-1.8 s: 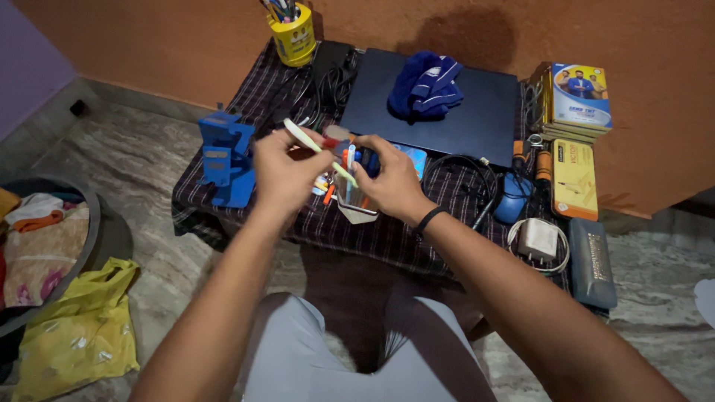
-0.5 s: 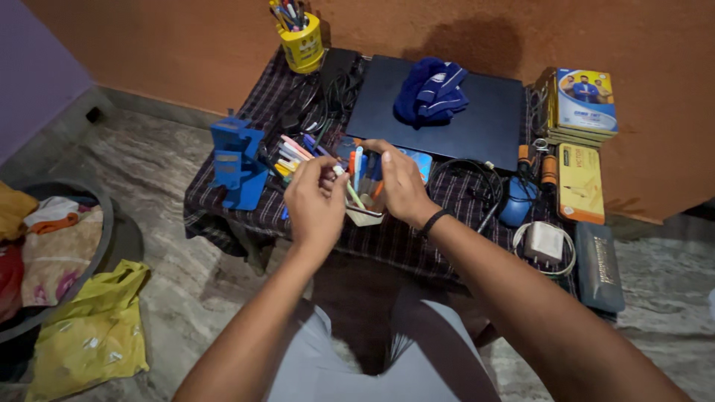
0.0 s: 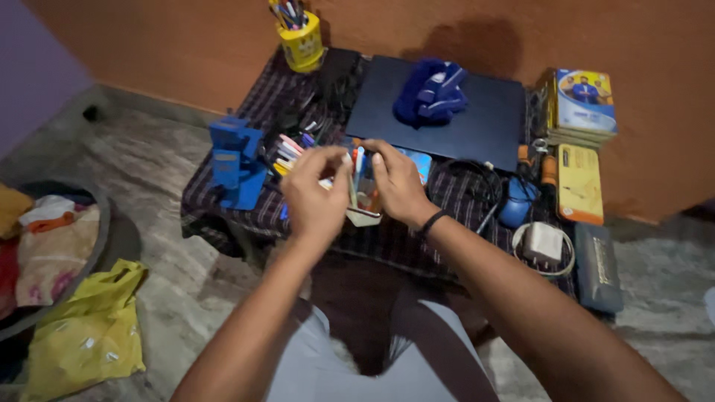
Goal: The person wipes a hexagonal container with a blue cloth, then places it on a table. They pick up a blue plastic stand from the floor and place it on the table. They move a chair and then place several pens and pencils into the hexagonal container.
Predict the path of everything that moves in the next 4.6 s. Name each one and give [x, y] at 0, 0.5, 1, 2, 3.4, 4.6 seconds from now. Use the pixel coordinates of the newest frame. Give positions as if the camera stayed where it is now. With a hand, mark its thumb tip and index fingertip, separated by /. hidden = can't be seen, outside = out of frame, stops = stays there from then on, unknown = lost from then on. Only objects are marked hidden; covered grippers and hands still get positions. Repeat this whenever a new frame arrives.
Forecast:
pale green pen: [351, 185] [348, 171] [337, 173] stops
light blue pen: hidden hidden hidden hidden [281, 135] [364, 170]
cream yellow pen: hidden hidden hidden hidden [258, 145] [348, 170]
left hand: [346, 162]/[343, 150] [347, 163]/[340, 145] [293, 172]/[275, 178] [291, 179]/[296, 157] [291, 134]/[274, 125] [368, 178]/[357, 173]
right hand: [375, 154]/[365, 143] [368, 152]/[363, 141] [368, 156]/[361, 145] [364, 156]/[358, 145] [360, 159]/[353, 147] [368, 153]/[352, 147]

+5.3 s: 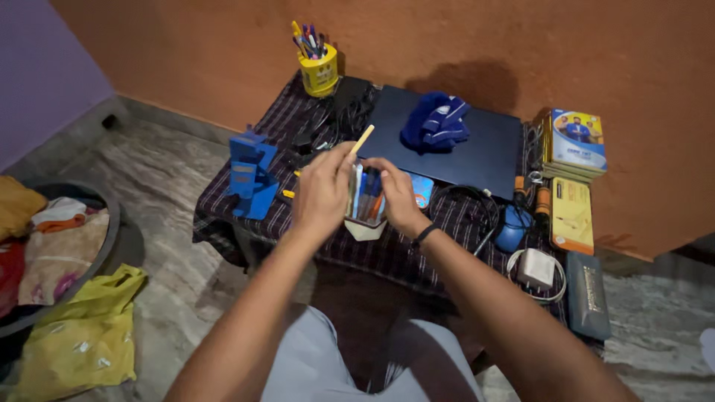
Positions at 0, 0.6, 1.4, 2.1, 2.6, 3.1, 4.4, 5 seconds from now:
hexagonal pen container: [365, 220] [363, 220] [372, 213] [366, 211] [368, 213] [379, 218] [403, 226] [405, 224]
cream yellow pen: [356, 146] [377, 195] [377, 195] [377, 195] [377, 195] [377, 195] hidden hidden
white pen with yellow cap: hidden hidden [313, 191] [319, 145] [353, 161] [363, 173] [389, 188] [389, 188]
left hand: [352, 158]/[353, 145] [355, 176]/[360, 168] [286, 187]/[288, 177] [296, 164]/[302, 151] [360, 149]/[360, 131] [366, 168]/[362, 161] [375, 188]/[376, 176] [361, 187]/[352, 180]
right hand: [384, 169]/[366, 164] [381, 177]/[368, 163] [377, 174]/[373, 156] [370, 173]/[370, 153] [384, 157]/[370, 155] [388, 156]/[374, 154] [397, 183]/[401, 172] [403, 180]/[406, 178]

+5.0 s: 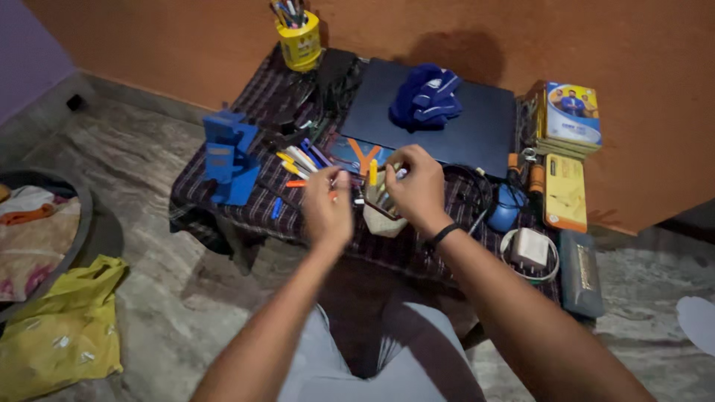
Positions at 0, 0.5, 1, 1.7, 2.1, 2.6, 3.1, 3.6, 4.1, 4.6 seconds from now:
hexagonal pen container: [383, 214] [387, 212] [394, 211] [395, 212] [401, 210] [431, 190] stops
blue cloth with white stripes: [426, 97] [426, 97] [426, 97] [426, 97] [426, 97] [426, 97] [429, 94] [481, 87] [516, 93] [476, 129]
black pencil: hidden hidden [316, 152] [393, 158] [382, 146] [391, 126] [408, 117] [480, 52] [580, 47] [498, 47]
left hand: [344, 174]/[335, 166] [295, 191]/[287, 181] [318, 157]/[316, 150] [376, 173]/[379, 165] [382, 177]/[384, 168] [394, 148]/[403, 134] [401, 137]/[412, 129] [462, 87]/[461, 65] [524, 119]/[532, 102] [504, 58]/[514, 51]
right hand: [387, 165]/[391, 163] [397, 151]/[390, 153] [400, 148]/[391, 152] [404, 153]/[393, 149] [408, 147]/[398, 146] [449, 105]/[460, 94] [436, 83]/[449, 69] [513, 62]/[490, 53] [538, 90]/[518, 81] [505, 102]/[480, 81]

